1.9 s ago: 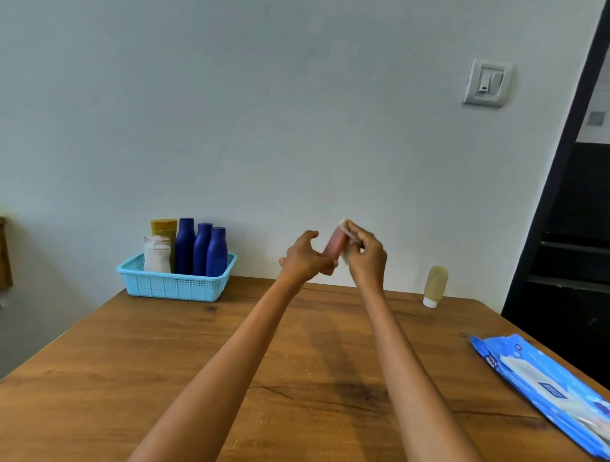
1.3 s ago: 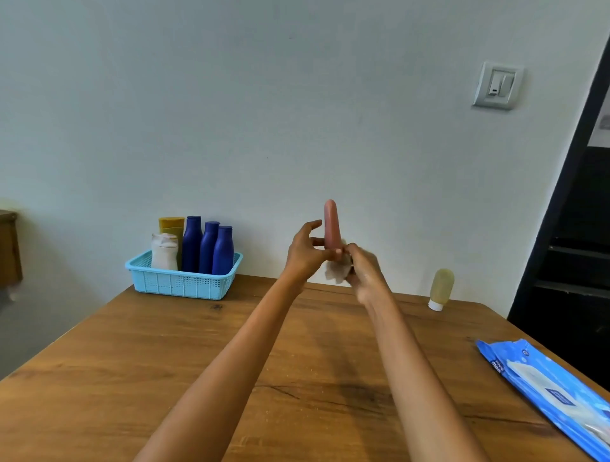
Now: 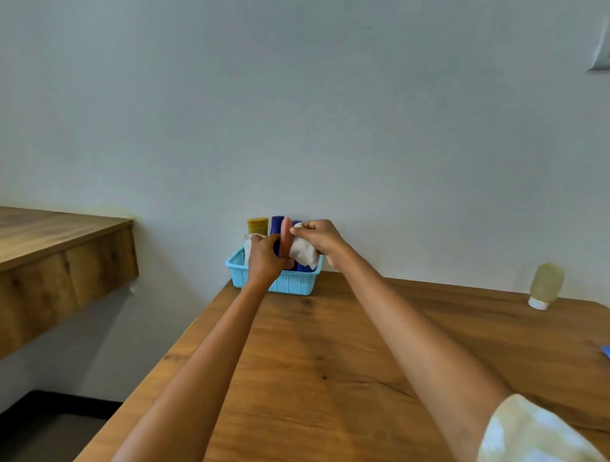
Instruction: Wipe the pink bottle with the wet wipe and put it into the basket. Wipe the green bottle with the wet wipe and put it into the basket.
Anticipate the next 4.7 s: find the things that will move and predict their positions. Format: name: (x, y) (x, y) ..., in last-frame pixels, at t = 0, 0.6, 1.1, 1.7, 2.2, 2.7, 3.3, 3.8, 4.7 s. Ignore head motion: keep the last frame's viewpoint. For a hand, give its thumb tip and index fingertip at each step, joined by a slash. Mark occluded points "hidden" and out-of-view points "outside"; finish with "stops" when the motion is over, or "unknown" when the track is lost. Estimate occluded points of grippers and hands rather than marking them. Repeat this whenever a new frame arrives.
pink bottle: (286, 238) (276, 249) (278, 255) stops
green bottle with white cap: (545, 287) (545, 287) (545, 287) (545, 287) (546, 283) (546, 280) (476, 222) (415, 199) (409, 211)
crumpled white wet wipe: (303, 251) (287, 265) (297, 260) (375, 252) (561, 247) (584, 254) (526, 216) (430, 199) (417, 223)
left hand: (292, 264)/(285, 248) (272, 256)/(270, 251) (281, 241)/(274, 237) (373, 240)/(370, 246) (527, 285)/(500, 274) (554, 299)/(526, 287) (476, 228)/(481, 234) (417, 209)/(428, 211) (409, 219)/(415, 230)
right hand: (289, 228)/(293, 236) (282, 250)/(283, 254) (299, 250)/(295, 244) (374, 248)/(370, 244) (563, 249)/(562, 239) (591, 253)/(595, 247) (533, 211)/(535, 207) (442, 198)/(431, 187) (427, 217)/(420, 212)

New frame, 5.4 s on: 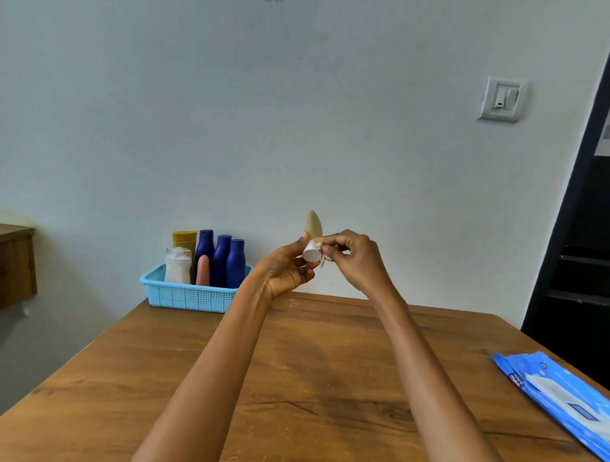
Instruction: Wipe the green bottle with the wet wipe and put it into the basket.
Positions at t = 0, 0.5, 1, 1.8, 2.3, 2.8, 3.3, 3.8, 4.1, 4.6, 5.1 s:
green bottle with white cap: (314, 233) (346, 262) (332, 252) (332, 259) (326, 265) (330, 273) (337, 269) (328, 267) (320, 267) (341, 278) (330, 276)
crumpled white wet wipe: (322, 251) (368, 239) (341, 254) (342, 262) (330, 269) (327, 259) (351, 260) (341, 263) (326, 262) (354, 262) (340, 268)
left hand: (311, 233)/(320, 246) (337, 263)/(345, 274) (327, 255)/(333, 265) (326, 259)/(335, 269) (321, 267)/(328, 278) (326, 270)/(331, 283) (331, 269)/(341, 284) (324, 267)/(331, 281) (321, 269)/(324, 279) (338, 278)/(341, 290) (327, 272)/(332, 286)
right hand: (325, 245)/(318, 237) (371, 232)/(380, 224) (343, 254)/(344, 249) (352, 250)/(340, 254) (336, 262)/(326, 263) (339, 265)/(328, 255) (355, 262)/(350, 248) (353, 261)/(341, 252) (335, 267)/(326, 258) (354, 270)/(348, 252) (351, 265)/(336, 258)

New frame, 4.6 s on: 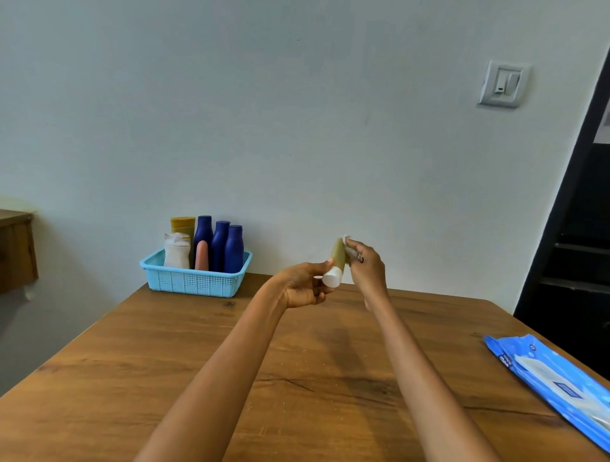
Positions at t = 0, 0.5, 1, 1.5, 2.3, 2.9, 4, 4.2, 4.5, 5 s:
green bottle with white cap: (336, 261) (326, 259) (324, 256) (335, 231) (314, 216) (339, 234) (305, 214) (296, 223) stops
crumpled white wet wipe: (351, 248) (337, 253) (330, 260) (348, 244) (326, 234) (349, 222) (299, 190) (292, 208) (294, 210) (304, 212)
left hand: (335, 262)/(337, 275) (324, 257)/(328, 270) (327, 262)/(325, 270) (331, 249)/(324, 238) (321, 241)/(312, 224) (333, 254)/(335, 240) (302, 231)/(304, 223) (296, 235)/(297, 225) (297, 237)/(297, 227) (296, 243)/(296, 232)
right hand: (351, 255)/(345, 238) (348, 250)/(333, 243) (341, 255)/(326, 252) (344, 241)/(344, 237) (332, 236)/(324, 224) (355, 235)/(352, 224) (308, 191)/(299, 193) (303, 206)/(293, 210) (302, 209)/(292, 212) (306, 210)/(306, 219)

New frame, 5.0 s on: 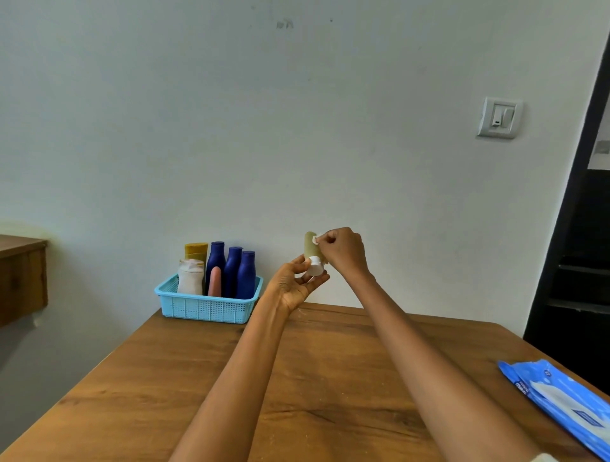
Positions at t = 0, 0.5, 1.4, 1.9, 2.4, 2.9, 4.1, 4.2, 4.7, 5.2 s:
crumpled white wet wipe: (317, 239) (296, 240) (319, 267) (331, 239) (323, 247) (314, 262) (319, 251) (311, 262) (316, 244) (331, 244)
left hand: (311, 270)/(310, 259) (305, 263)/(308, 259) (302, 273)/(301, 261) (311, 278)/(316, 263) (308, 275)/(309, 270) (312, 281)/(308, 277) (315, 267)/(310, 267) (312, 268)/(305, 265) (311, 268)/(302, 269) (306, 271)/(308, 274)
right hand: (320, 237)/(319, 246) (310, 249)/(296, 240) (325, 256)/(323, 272) (335, 240)/(331, 231) (329, 244)/(321, 239) (322, 262)/(313, 260) (326, 253)/(314, 249) (322, 258)/(311, 259) (325, 254)/(316, 244) (335, 250)/(331, 240)

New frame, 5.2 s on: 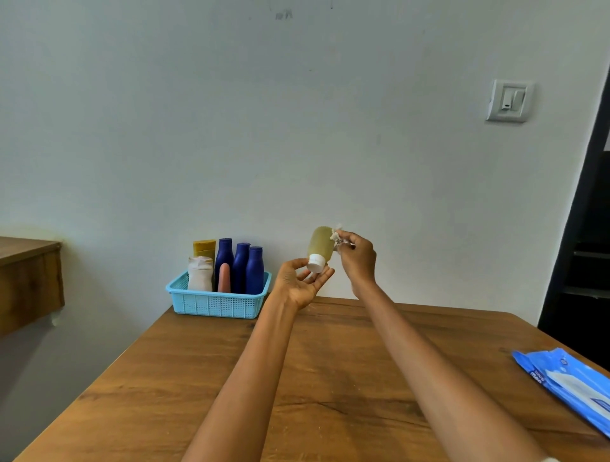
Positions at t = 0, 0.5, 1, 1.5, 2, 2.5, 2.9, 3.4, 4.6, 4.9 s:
green bottle with white cap: (320, 248) (325, 250) (317, 248) (317, 245) (318, 249) (321, 249) (309, 253) (324, 252) (304, 271) (304, 275)
crumpled white wet wipe: (338, 236) (339, 232) (320, 261) (325, 264) (321, 262) (332, 250) (333, 272) (338, 287) (321, 299) (322, 286)
left hand: (314, 265)/(316, 267) (320, 266)/(313, 265) (317, 266)/(312, 264) (318, 264)/(297, 254) (319, 266)/(308, 263) (324, 258)/(324, 265) (325, 262)/(324, 266) (337, 270)/(326, 261) (320, 290)/(314, 283) (318, 297)/(313, 290)
right hand: (343, 242)/(338, 233) (350, 235)/(338, 232) (329, 250)/(316, 256) (336, 257)/(323, 256) (329, 257)/(317, 255) (334, 255)/(335, 245) (336, 266)/(330, 268) (333, 270)/(329, 277) (320, 298)/(315, 293) (327, 295)/(327, 286)

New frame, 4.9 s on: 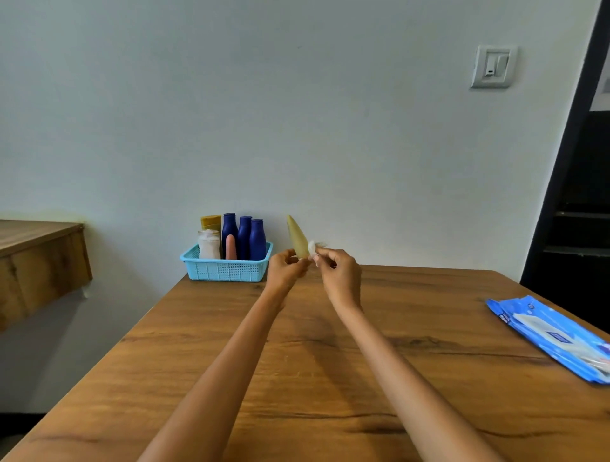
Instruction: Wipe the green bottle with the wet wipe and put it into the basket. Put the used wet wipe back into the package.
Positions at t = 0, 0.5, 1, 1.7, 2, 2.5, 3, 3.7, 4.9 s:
green bottle with white cap: (298, 239) (300, 244) (279, 256) (279, 253) (270, 242) (251, 229) (246, 248) (254, 248) (254, 248)
crumpled white wet wipe: (315, 249) (306, 232) (308, 292) (308, 312) (308, 312) (308, 312) (308, 312) (308, 312) outside
left hand: (311, 257)/(307, 252) (311, 264)/(311, 262) (287, 273)/(281, 270) (285, 272)/(279, 267) (270, 265)/(279, 258) (231, 227)/(229, 220) (232, 243)/(234, 239) (249, 254)/(244, 241) (607, 331)/outside
right hand: (318, 254)/(318, 247) (311, 237)/(309, 232) (317, 295)/(307, 292) (301, 267)/(306, 270) (274, 237)/(280, 227) (251, 226)/(262, 225) (248, 250)/(259, 247) (266, 253)/(271, 244) outside

